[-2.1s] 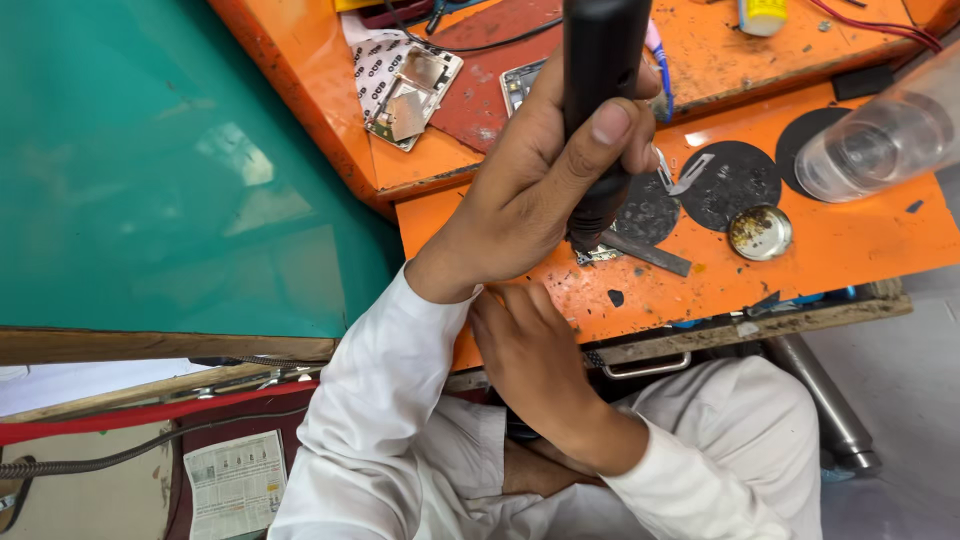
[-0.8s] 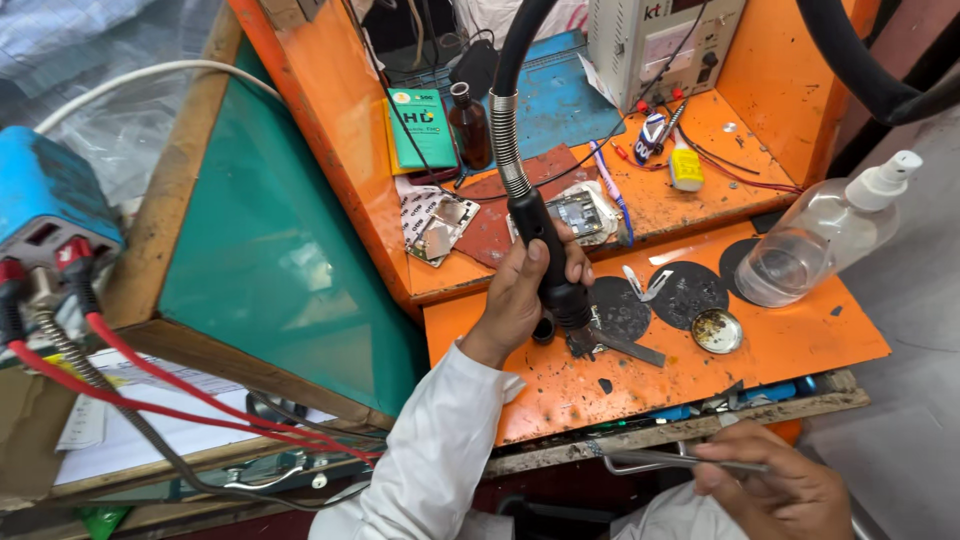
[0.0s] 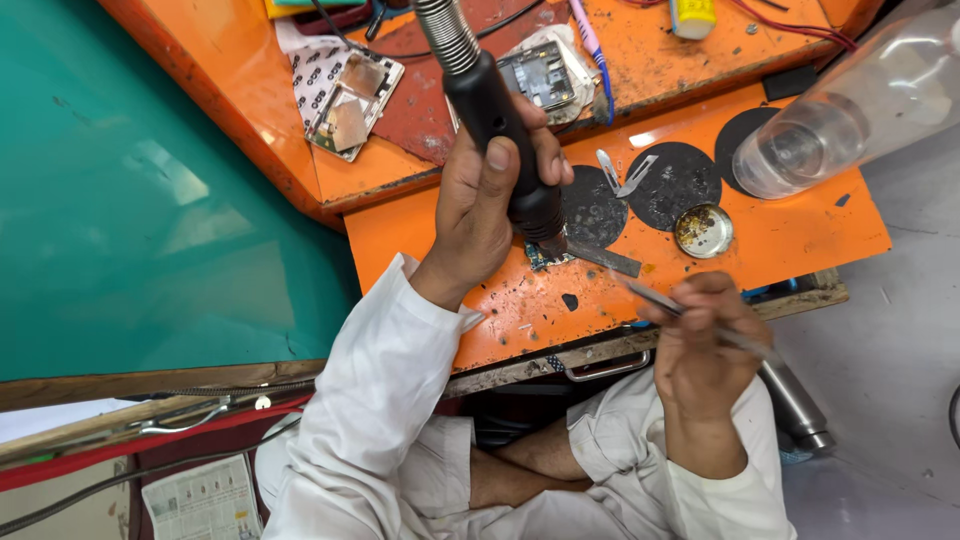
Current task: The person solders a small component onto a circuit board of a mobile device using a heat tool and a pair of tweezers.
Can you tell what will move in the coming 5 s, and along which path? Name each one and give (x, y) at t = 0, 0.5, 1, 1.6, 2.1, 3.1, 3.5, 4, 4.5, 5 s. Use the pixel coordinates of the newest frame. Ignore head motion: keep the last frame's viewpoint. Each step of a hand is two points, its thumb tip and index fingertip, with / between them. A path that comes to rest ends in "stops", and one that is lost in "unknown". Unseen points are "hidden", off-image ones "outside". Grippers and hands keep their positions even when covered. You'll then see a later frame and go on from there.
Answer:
black hot air gun: (506, 143) (525, 171) (528, 184) stops
metal tweezers: (693, 318) (658, 343) (637, 358) (631, 359) stops
left hand: (495, 146)/(539, 129) (525, 184)/(556, 158) (530, 199)/(559, 173) stops
right hand: (694, 311)/(698, 294) (622, 315)/(644, 317) (614, 337)/(636, 349) (610, 336)/(633, 354) (609, 338)/(633, 356) stops

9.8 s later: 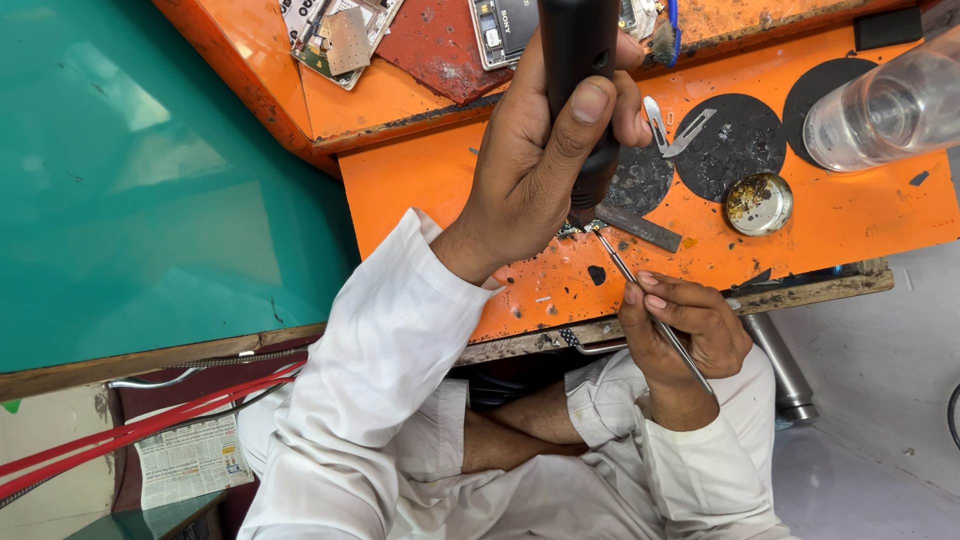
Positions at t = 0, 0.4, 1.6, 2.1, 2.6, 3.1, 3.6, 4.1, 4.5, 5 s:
black hot air gun: (582, 72) (580, 73) (579, 75) (579, 76) (579, 73) (573, 63) (561, 84) (546, 57) (552, 54) (554, 54)
metal tweezers: (655, 312) (652, 312) (652, 315) (652, 314) (652, 313) (648, 305) (643, 298) (639, 285) stops
left hand: (589, 99)/(629, 61) (588, 102)/(626, 61) (585, 103)/(628, 61) (585, 103)/(625, 59) (589, 101)/(628, 57) (583, 97)/(620, 59) (564, 74)/(607, 55) (548, 45)/(594, 15) (552, 39)/(599, 8) (554, 43)/(602, 9)
right hand: (632, 284)/(657, 304) (629, 285)/(655, 305) (631, 287)/(655, 307) (630, 286)/(654, 308) (632, 287)/(655, 307) (625, 279)/(653, 306) (620, 268)/(642, 296) (612, 254)/(637, 276) stops

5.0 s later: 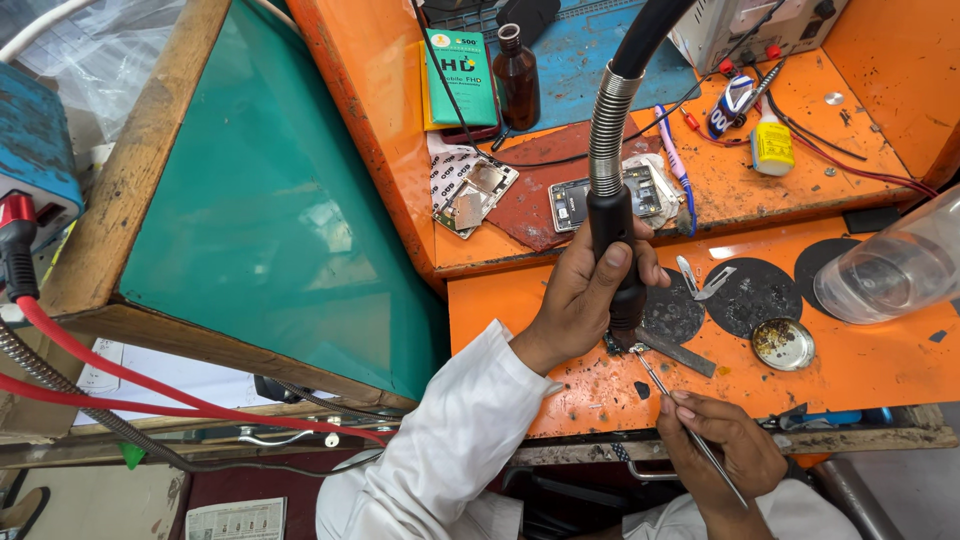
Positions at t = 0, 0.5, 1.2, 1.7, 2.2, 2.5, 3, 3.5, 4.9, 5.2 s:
black hot air gun: (617, 255) (615, 254) (613, 253) (613, 257) (608, 251) (595, 239) (617, 293) (621, 304) stops
metal tweezers: (691, 429) (689, 427) (689, 425) (686, 426) (685, 423) (678, 412) (687, 461) (685, 474) stops
left hand: (617, 250)/(647, 233) (615, 248)/(644, 232) (615, 247)/(643, 229) (614, 251)/(641, 239) (611, 240)/(639, 229) (597, 250)/(625, 231) (621, 306)/(643, 284) (625, 318)/(648, 297) stops
right hand: (665, 398)/(687, 417) (662, 396)/(685, 418) (662, 393)/(684, 414) (661, 396)/(682, 417) (662, 390)/(684, 414) (658, 384)/(685, 412) (665, 434)/(691, 462) (665, 446)/(689, 474) stops

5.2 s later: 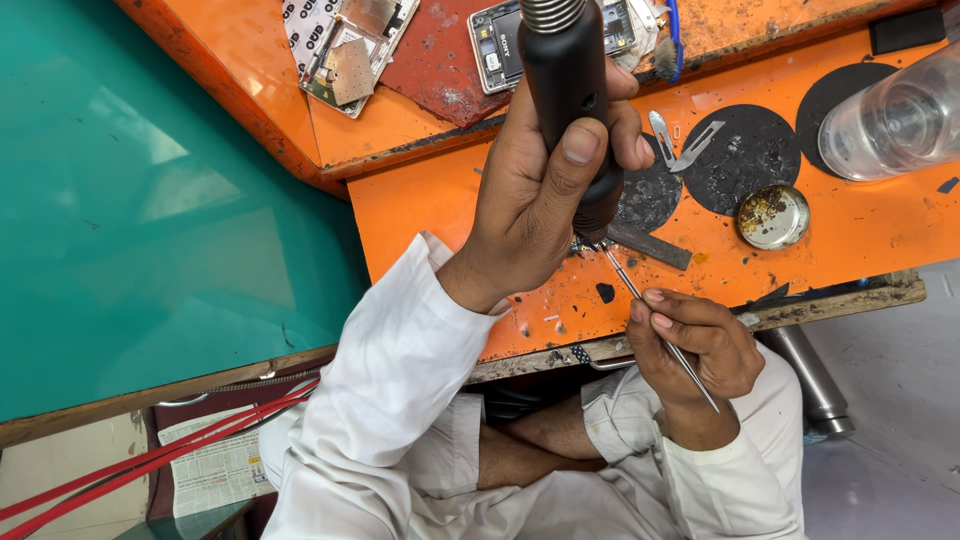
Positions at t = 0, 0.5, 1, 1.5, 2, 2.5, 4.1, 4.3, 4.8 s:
metal tweezers: (658, 328) (659, 329) (659, 329) (661, 334) (683, 332) (670, 339) stops
right hand: (636, 302)/(664, 330) (637, 302)/(663, 329) (635, 303)/(665, 330) (640, 309)/(668, 329) (654, 304)/(680, 318) (649, 320)/(680, 327) (647, 316)/(679, 325) stops

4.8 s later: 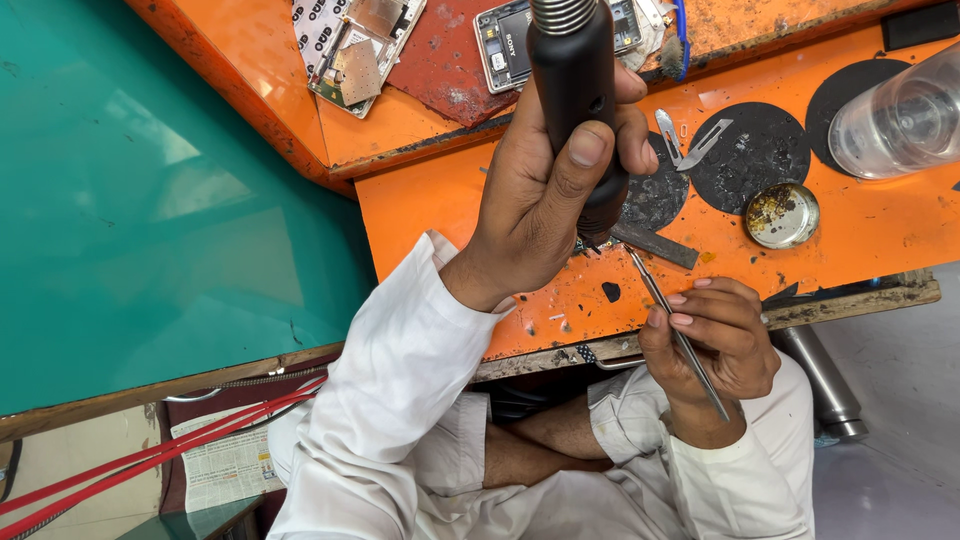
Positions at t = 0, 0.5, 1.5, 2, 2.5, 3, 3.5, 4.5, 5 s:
right hand: (653, 310)/(685, 319) (645, 305)/(675, 319) (637, 301)/(664, 320) stops

